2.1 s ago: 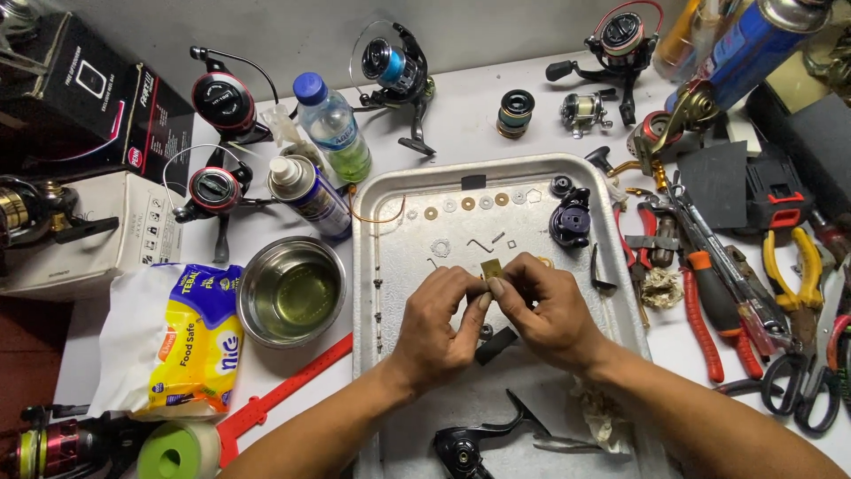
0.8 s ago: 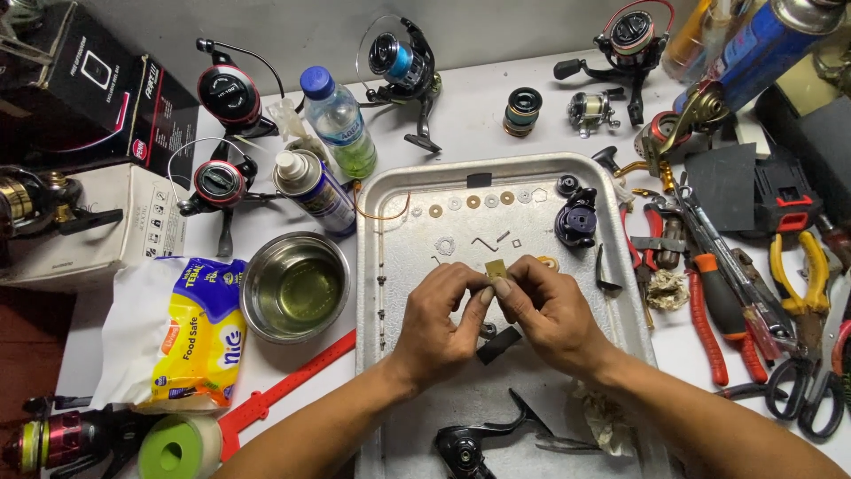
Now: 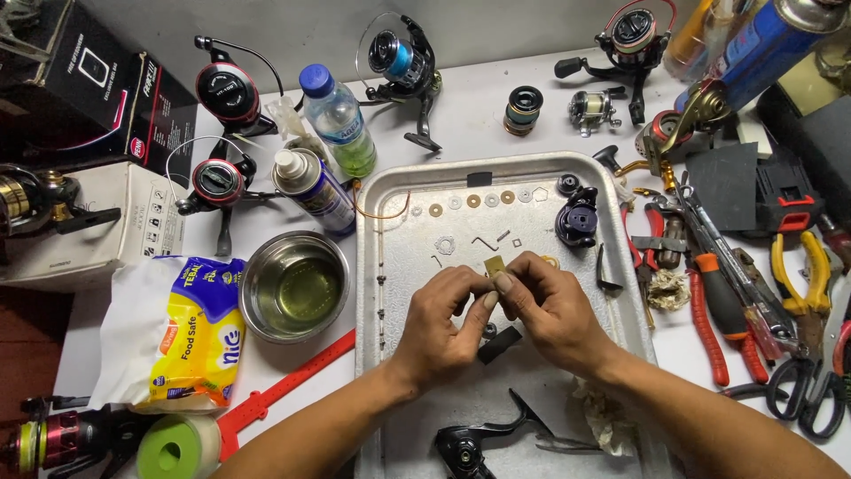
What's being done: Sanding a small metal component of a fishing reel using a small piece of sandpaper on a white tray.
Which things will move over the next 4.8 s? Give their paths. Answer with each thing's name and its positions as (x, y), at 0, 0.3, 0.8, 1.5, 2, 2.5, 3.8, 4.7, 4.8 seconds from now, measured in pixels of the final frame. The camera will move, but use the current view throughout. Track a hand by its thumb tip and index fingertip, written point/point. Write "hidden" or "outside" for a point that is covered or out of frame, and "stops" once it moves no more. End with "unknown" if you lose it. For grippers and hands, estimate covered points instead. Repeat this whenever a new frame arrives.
small olive sandpaper piece: (495, 266) (495, 264) (495, 265) (494, 265) (495, 265) (496, 265) (508, 259) (512, 300) (511, 298)
right hand: (500, 275)/(501, 300) (501, 275)/(500, 297) (502, 275)/(501, 298) (498, 274)/(500, 297) (498, 277)/(499, 300) (501, 275)/(500, 297) (508, 264)/(506, 280) (521, 302)/(515, 293) (520, 293)/(517, 284)

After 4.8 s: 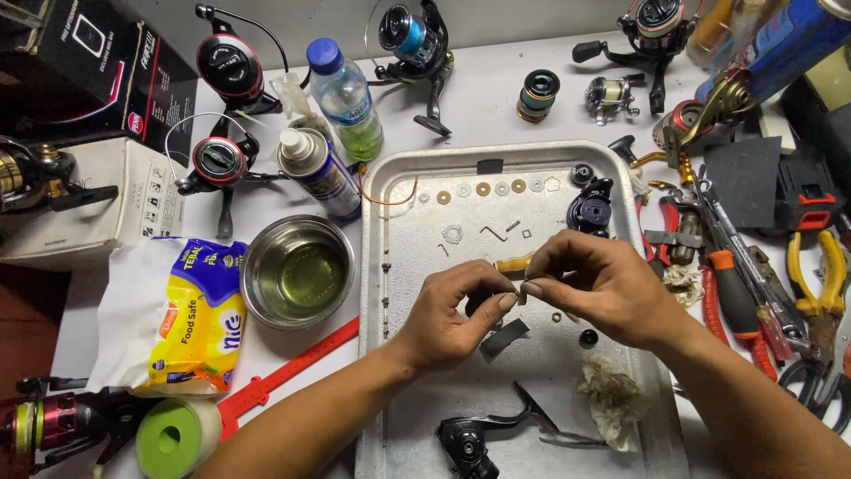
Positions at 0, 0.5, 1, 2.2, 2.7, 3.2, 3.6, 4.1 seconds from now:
small olive sandpaper piece: (523, 293) (515, 286) (509, 293) (507, 284) stops
left hand: (514, 293)/(517, 292) (506, 288)/(510, 287) (508, 292)/(515, 288) (506, 292)/(513, 296) (511, 296)/(512, 304) (502, 286)/(508, 293) (511, 298)/(510, 306) (510, 298)/(511, 309)
right hand: (532, 288)/(530, 279) (525, 281)/(515, 272) (516, 285)/(522, 285) (509, 280)/(510, 288) (510, 281)/(514, 293) (516, 278)/(517, 298) (517, 278)/(523, 296) (520, 277)/(526, 296)

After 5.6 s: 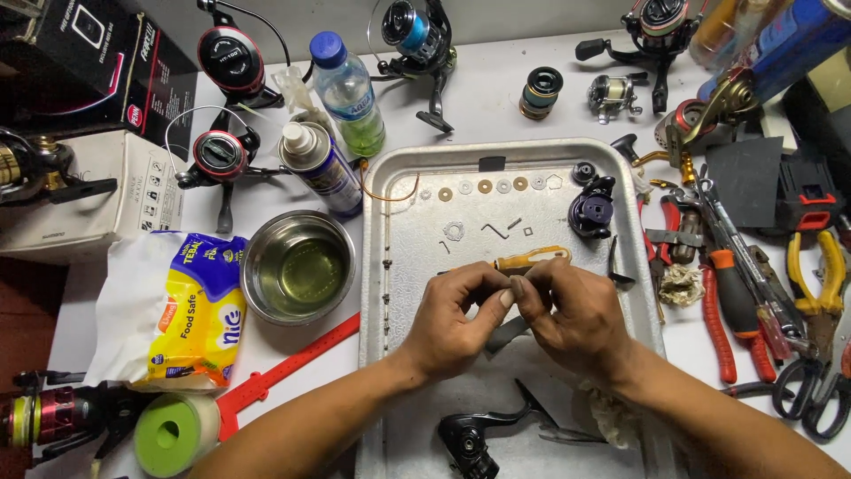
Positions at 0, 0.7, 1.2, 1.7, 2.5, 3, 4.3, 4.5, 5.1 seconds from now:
small olive sandpaper piece: (513, 282) (515, 282) (539, 268) (520, 282) stops
right hand: (519, 279)/(528, 291) (520, 280)/(531, 292) (544, 261)/(542, 285) (528, 278)/(535, 290) (524, 279)/(530, 290) (522, 282)/(529, 294) (518, 278)/(525, 293) stops

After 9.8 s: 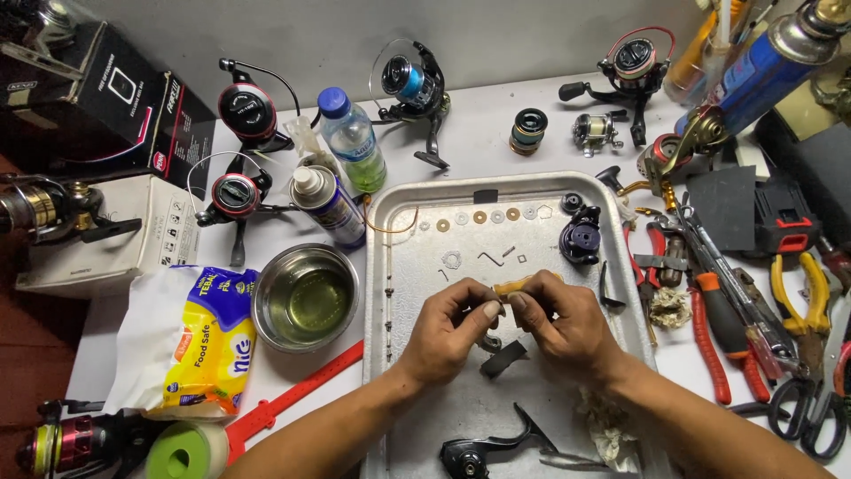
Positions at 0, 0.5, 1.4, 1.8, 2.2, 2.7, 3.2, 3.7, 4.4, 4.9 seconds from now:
left hand: (495, 305)/(502, 308) (493, 304)/(501, 311) (499, 313)/(502, 321) (503, 316)/(505, 325) (498, 310)/(500, 321) (511, 326)/(509, 336) (495, 308)/(496, 321) (498, 314)/(500, 323) (505, 317)/(505, 326) (495, 310)/(505, 319)
right hand: (514, 292)/(519, 313) (512, 294)/(513, 316) (512, 310)/(515, 314) (510, 314)/(516, 318) (513, 313)/(516, 317) (511, 309)/(518, 315) (505, 312)/(509, 314) (504, 312)/(509, 318) (506, 314)/(509, 319) (501, 303)/(507, 319)

